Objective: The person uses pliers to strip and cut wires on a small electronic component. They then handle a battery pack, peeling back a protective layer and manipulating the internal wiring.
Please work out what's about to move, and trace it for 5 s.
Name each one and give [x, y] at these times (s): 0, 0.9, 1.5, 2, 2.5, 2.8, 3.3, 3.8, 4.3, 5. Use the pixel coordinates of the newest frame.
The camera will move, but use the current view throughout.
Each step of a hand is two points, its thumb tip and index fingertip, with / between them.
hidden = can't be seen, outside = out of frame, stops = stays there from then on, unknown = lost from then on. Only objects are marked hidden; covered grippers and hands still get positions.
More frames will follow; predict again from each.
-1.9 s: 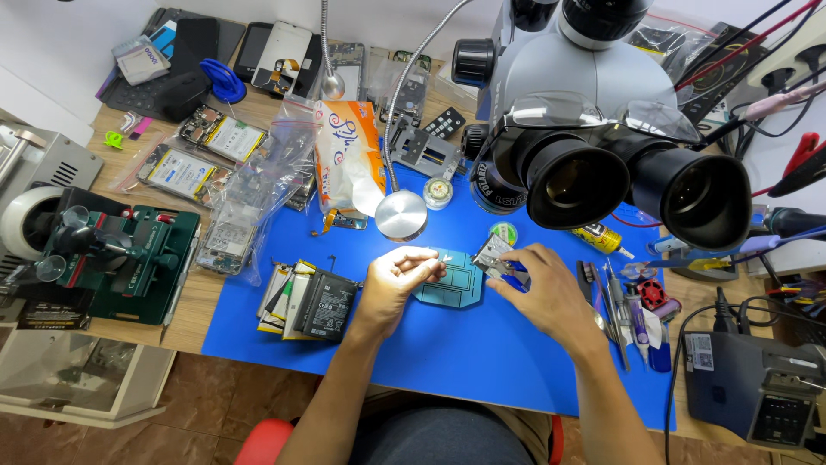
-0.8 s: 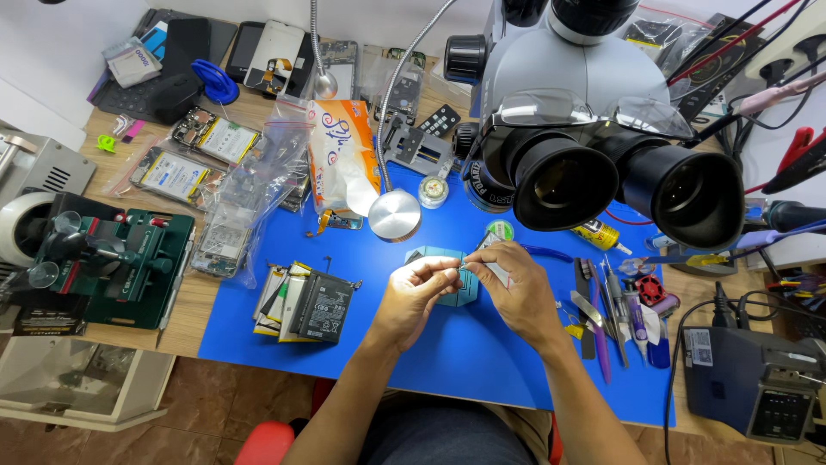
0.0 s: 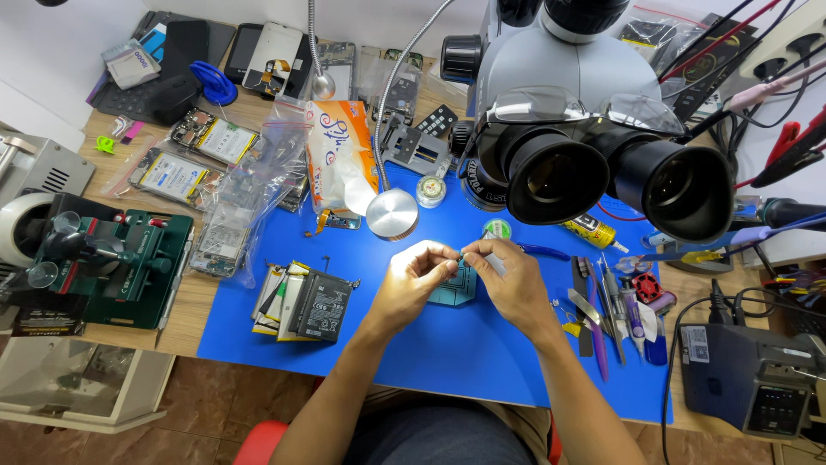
small narrow battery circuit board: [461, 256] [457, 267] [457, 286] [452, 284] [442, 274] [456, 276] stops
left hand: [457, 263]/[460, 255] [452, 274]/[457, 264] [451, 283]/[452, 273] [448, 280]/[453, 272] [445, 267]/[446, 257] [454, 269]/[455, 261] [455, 273]/[459, 280] [454, 272]/[454, 270] stops
right hand: [467, 254]/[466, 255] [462, 266]/[460, 265] [460, 294]/[463, 282] [454, 299]/[451, 292] [450, 291]/[470, 277] [458, 277]/[457, 279] [458, 281]/[454, 287] [462, 282]/[461, 284] [459, 286]/[463, 289] [462, 287]/[465, 295]

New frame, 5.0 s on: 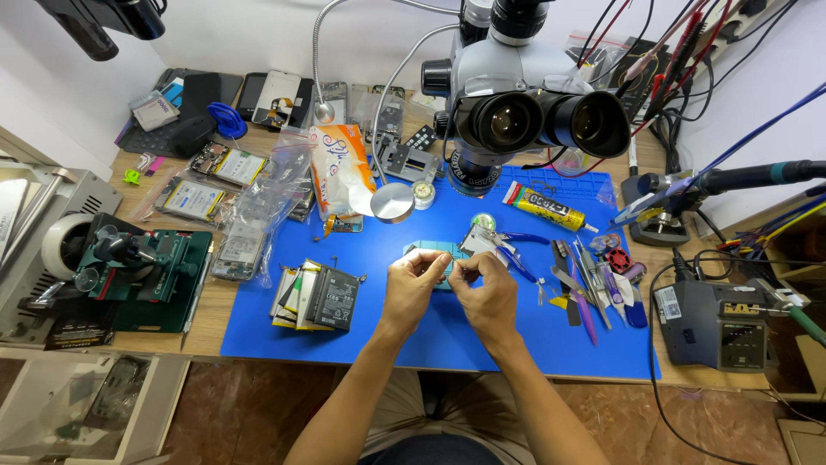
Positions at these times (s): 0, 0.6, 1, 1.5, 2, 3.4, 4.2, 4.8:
small narrow battery circuit board: [452, 261] [450, 261] [448, 263] [445, 263] [424, 249] [434, 262] [437, 257] [445, 259]
left hand: [451, 255]/[449, 255] [449, 257]/[446, 257] [445, 259]/[447, 263] [443, 262]/[444, 265] [420, 250]/[422, 250] [428, 260]/[432, 260] [437, 258]/[437, 254] [437, 265]/[441, 261]
right hand: [457, 264]/[460, 270] [453, 266]/[456, 270] [450, 267]/[452, 269] [451, 268]/[451, 272] [456, 263]/[454, 269] [444, 251]/[448, 236] [440, 256]/[440, 256] [448, 261]/[448, 263]

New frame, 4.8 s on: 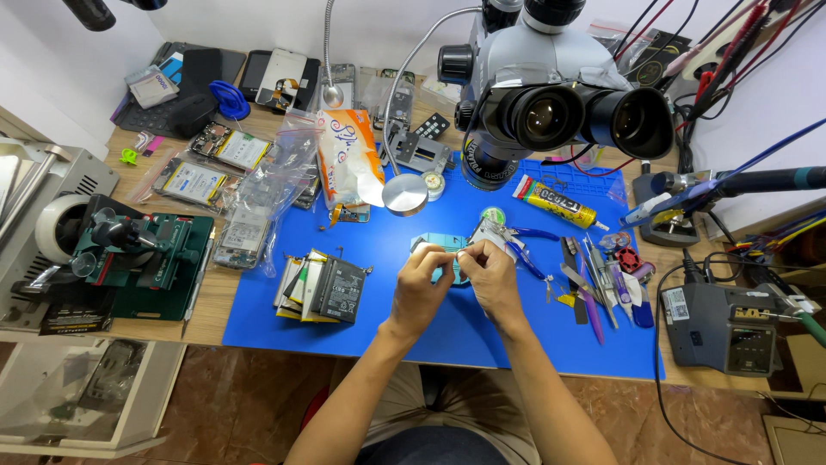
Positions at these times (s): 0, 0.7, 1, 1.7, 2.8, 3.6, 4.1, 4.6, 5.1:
small narrow battery circuit board: [456, 254] [440, 246] [438, 245] [447, 245] [452, 249] [452, 249] [449, 248] [442, 247] [454, 254]
blue-handled cutting pliers: [527, 244] [527, 244] [527, 243] [488, 270] [480, 269] [479, 269] [477, 267] [525, 260] [535, 265]
left hand: [448, 260]/[453, 256] [442, 255]/[442, 246] [441, 255]/[440, 244] [446, 256]/[446, 244] [453, 259]/[452, 244] [451, 260]/[450, 246] [447, 258]/[448, 245] [441, 254]/[444, 245] [458, 262]/[455, 254]
right hand: [459, 256]/[458, 258] [503, 250]/[531, 223] [512, 253]/[524, 228] [481, 269]/[477, 234] [475, 270]/[469, 235] [480, 265]/[468, 240] [474, 270]/[467, 246] [503, 258]/[531, 246] [456, 248]/[454, 252]

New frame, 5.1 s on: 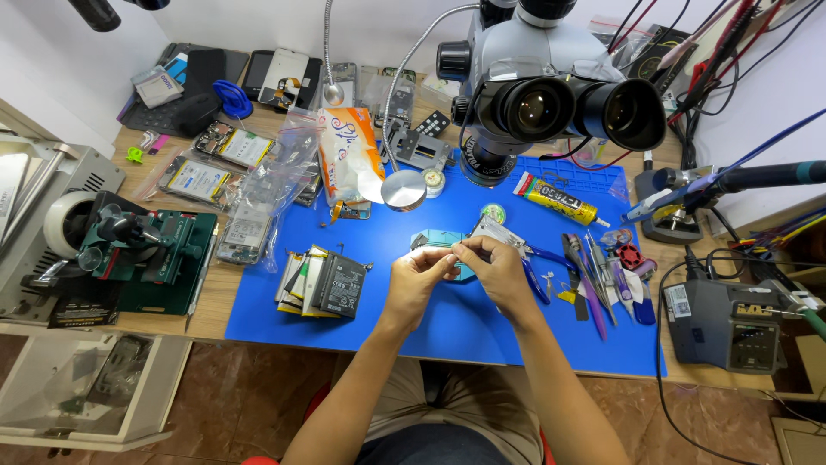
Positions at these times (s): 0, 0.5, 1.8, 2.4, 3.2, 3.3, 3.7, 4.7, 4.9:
small narrow battery circuit board: [453, 249] [456, 250] [442, 229] [443, 227] [449, 233] [450, 236] [444, 235] [439, 229] [439, 230]
left hand: [457, 257]/[454, 249] [448, 251]/[452, 249] [436, 224]/[434, 222] [422, 217]/[435, 216] [447, 234]/[444, 219] [448, 233]/[445, 223] [442, 233]/[441, 222] [440, 226]/[441, 228] [437, 226]/[440, 226]
right hand: [455, 243]/[454, 247] [465, 239]/[455, 245] [451, 237]/[451, 228] [456, 237]/[453, 230] [455, 242]/[452, 236] [452, 242]/[449, 235] [452, 239]/[449, 234] [454, 242]/[454, 245] [453, 242]/[449, 246]

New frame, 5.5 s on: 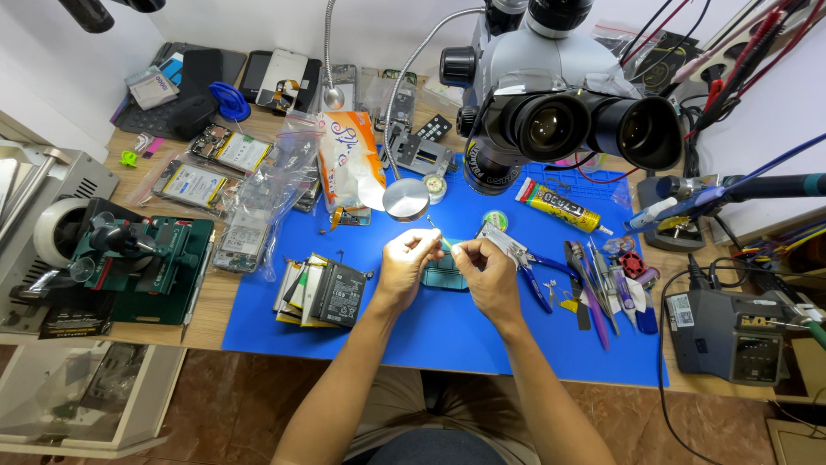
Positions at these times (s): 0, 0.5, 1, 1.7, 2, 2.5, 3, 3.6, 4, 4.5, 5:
small narrow battery circuit board: [440, 235] [438, 236] [448, 243] [439, 244] [440, 249] [434, 251] [394, 243] [391, 246] [387, 246] [388, 249] [392, 252]
small flat dark gray scrap: hidden hidden hidden hidden hidden hidden [421, 250] [418, 249] [419, 248] [400, 235] [401, 237]
left hand: [441, 232]/[441, 234] [436, 231]/[439, 233] [447, 237]/[448, 237] [445, 244]/[448, 247] [427, 235]/[443, 244] [424, 239]/[425, 239] [383, 235]/[394, 239] [379, 242]/[394, 243] [381, 243]/[393, 242] [385, 250]/[396, 249] [391, 254]/[400, 252]
right hand: [453, 249]/[454, 253] [453, 251]/[449, 256] [460, 248]/[458, 255] [458, 256]/[456, 258] [457, 256]/[452, 260] [451, 259]/[448, 262] [433, 257]/[432, 250] [421, 250]/[420, 247] [421, 249]/[422, 245] [400, 235]/[395, 235] [430, 228]/[422, 226]

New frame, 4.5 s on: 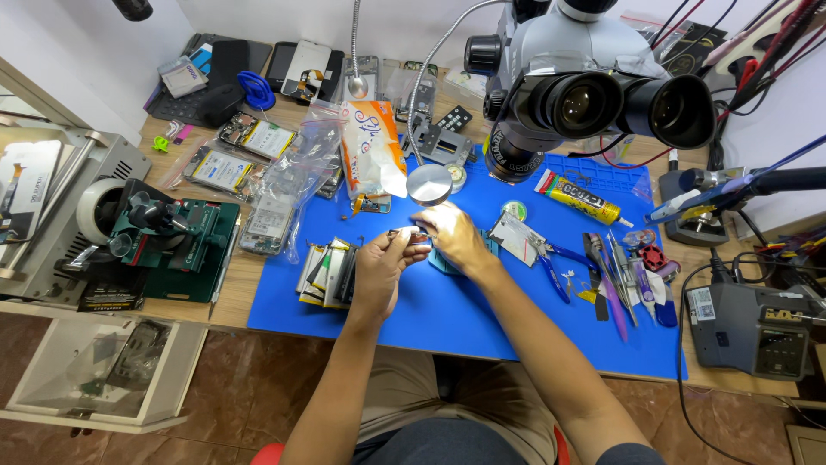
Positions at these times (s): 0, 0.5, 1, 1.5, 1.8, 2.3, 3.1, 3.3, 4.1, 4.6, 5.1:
small narrow battery circuit board: [409, 234] [413, 237] [447, 251] [460, 247] [467, 251] [463, 248] [453, 246] [453, 245] [453, 246] [453, 246] hidden
left hand: [407, 234]/[417, 234] [413, 238]/[421, 238] [450, 251]/[446, 241] [447, 251]/[454, 239] [463, 257]/[463, 252] [456, 257]/[464, 247] [439, 249]/[449, 236] [437, 250]/[447, 236] [465, 271]/[474, 261] [451, 269]/[460, 260] [437, 262]/[437, 241]
right hand: [420, 221]/[416, 221] [450, 214]/[443, 212] [470, 252]/[469, 249] [493, 246]/[487, 236] [504, 261]/[498, 249] [493, 266]/[498, 268] [505, 280]/[503, 298] [501, 281]/[502, 301] [505, 247]/[501, 241] [478, 233]/[475, 226] [448, 258]/[437, 246]

